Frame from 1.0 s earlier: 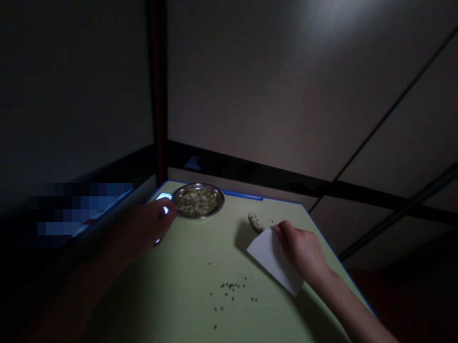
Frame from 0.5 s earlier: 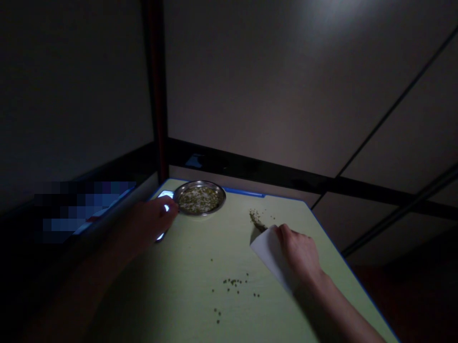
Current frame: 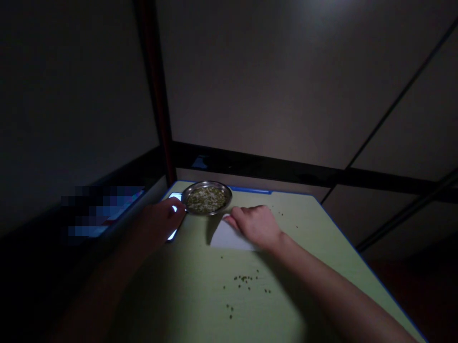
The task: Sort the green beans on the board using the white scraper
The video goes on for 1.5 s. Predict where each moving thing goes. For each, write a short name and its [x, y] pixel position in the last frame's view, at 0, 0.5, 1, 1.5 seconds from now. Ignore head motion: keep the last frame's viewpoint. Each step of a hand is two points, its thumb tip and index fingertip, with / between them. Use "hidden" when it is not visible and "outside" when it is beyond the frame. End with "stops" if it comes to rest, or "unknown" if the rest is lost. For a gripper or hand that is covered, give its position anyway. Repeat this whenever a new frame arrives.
white scraper card: [229, 237] [219, 275] [238, 310] [266, 324]
right hand: [227, 219]/[237, 219] [203, 254]/[212, 248] [215, 292]/[222, 278] [251, 286]/[260, 283]

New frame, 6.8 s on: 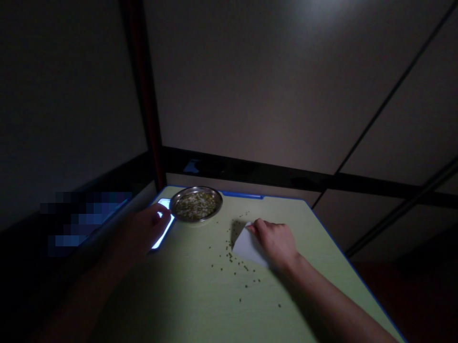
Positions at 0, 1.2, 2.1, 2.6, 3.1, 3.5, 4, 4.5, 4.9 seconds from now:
white scraper card: [248, 247] [247, 232] [261, 244] [256, 240] [232, 226] [236, 224] [266, 220] [275, 253] [258, 227]
loose pile of green beans: [237, 233] hidden [238, 231] hidden hidden hidden [267, 241] [258, 231] [245, 216]
left hand: [170, 214]/[168, 220] [170, 212]/[168, 220] [170, 213]/[168, 220] [171, 212]/[169, 220] [144, 205]/[145, 215] [143, 206]/[145, 216] [157, 208]/[157, 217] [161, 209]/[160, 219] [160, 211]/[159, 218]
right hand: [252, 227]/[258, 230] [249, 213]/[255, 216] [256, 221]/[265, 224] [261, 219]/[266, 224] [242, 207]/[245, 211] [246, 205]/[249, 208] [273, 203]/[276, 205] [274, 229]/[278, 234] [258, 211]/[264, 213]

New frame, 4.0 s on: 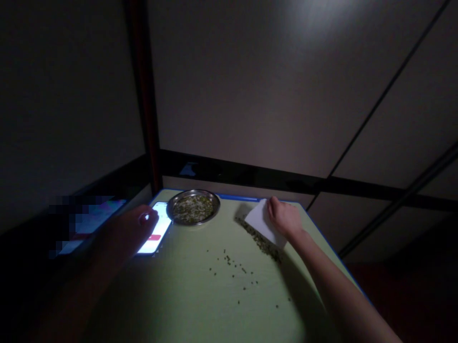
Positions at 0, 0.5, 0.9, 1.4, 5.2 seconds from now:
white scraper card: [263, 223] [271, 255] [255, 230] [223, 236] [272, 307]
loose pile of green beans: [263, 244] [254, 233] [242, 220] hidden [260, 234]
left hand: [154, 212]/[154, 221] [159, 213]/[156, 223] [157, 215]/[155, 222] [161, 215]/[159, 223] [169, 218]/[166, 222]
right hand: [270, 206]/[273, 208] [270, 231]/[274, 236] [255, 214]/[260, 216] [216, 234]/[221, 233] [287, 313]/[269, 330]

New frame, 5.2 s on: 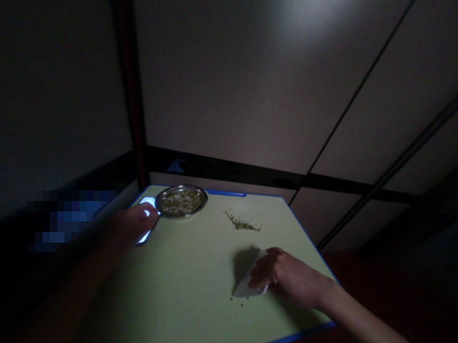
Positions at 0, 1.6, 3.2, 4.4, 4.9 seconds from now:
white scraper card: [250, 280] [246, 311] [248, 323] [291, 238] [254, 221]
right hand: [261, 284]/[246, 298] [233, 305]/[238, 291] [231, 318]/[241, 298] [293, 222]/[296, 227] [256, 210]/[262, 210]

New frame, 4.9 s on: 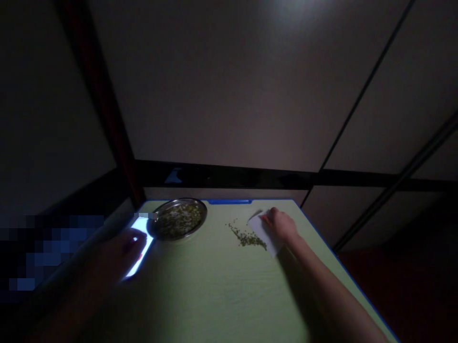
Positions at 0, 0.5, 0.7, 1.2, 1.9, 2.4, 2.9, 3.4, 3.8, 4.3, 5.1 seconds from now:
white scraper card: [263, 232] [249, 258] [251, 270] [263, 271] [238, 283] [240, 265] [245, 267] [242, 254] [269, 255] [268, 301] [268, 248]
loose pile of green beans: [248, 238] [240, 270] [239, 286] [241, 286] [222, 264] [221, 244] [225, 241] [229, 230] [239, 232] [254, 246] [241, 230]
right hand: [264, 218]/[272, 217] [240, 240]/[250, 236] [242, 250]/[253, 245] [259, 246]/[268, 246] [239, 270]/[245, 267] [239, 248]/[244, 244] [244, 246]/[249, 243] [240, 233]/[246, 229] [263, 230]/[270, 228] [262, 280]/[272, 276] [263, 227]/[271, 226]

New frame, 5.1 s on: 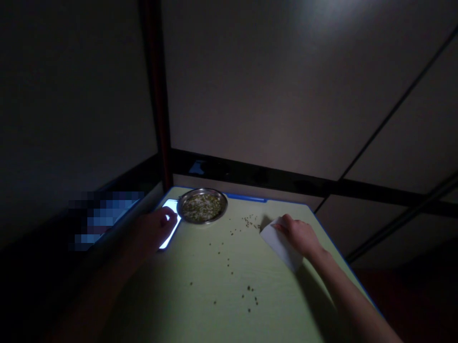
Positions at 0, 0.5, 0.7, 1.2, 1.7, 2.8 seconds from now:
white scraper card: [281, 246] [259, 227] [250, 221] [240, 220] [239, 230] [208, 240]
loose pile of green beans: [258, 225] [281, 247] stops
right hand: [278, 226]/[285, 225] [260, 208]/[265, 207] [250, 203]/[255, 202] [238, 203]/[242, 201] [235, 212]/[240, 209] [209, 242]/[200, 241]

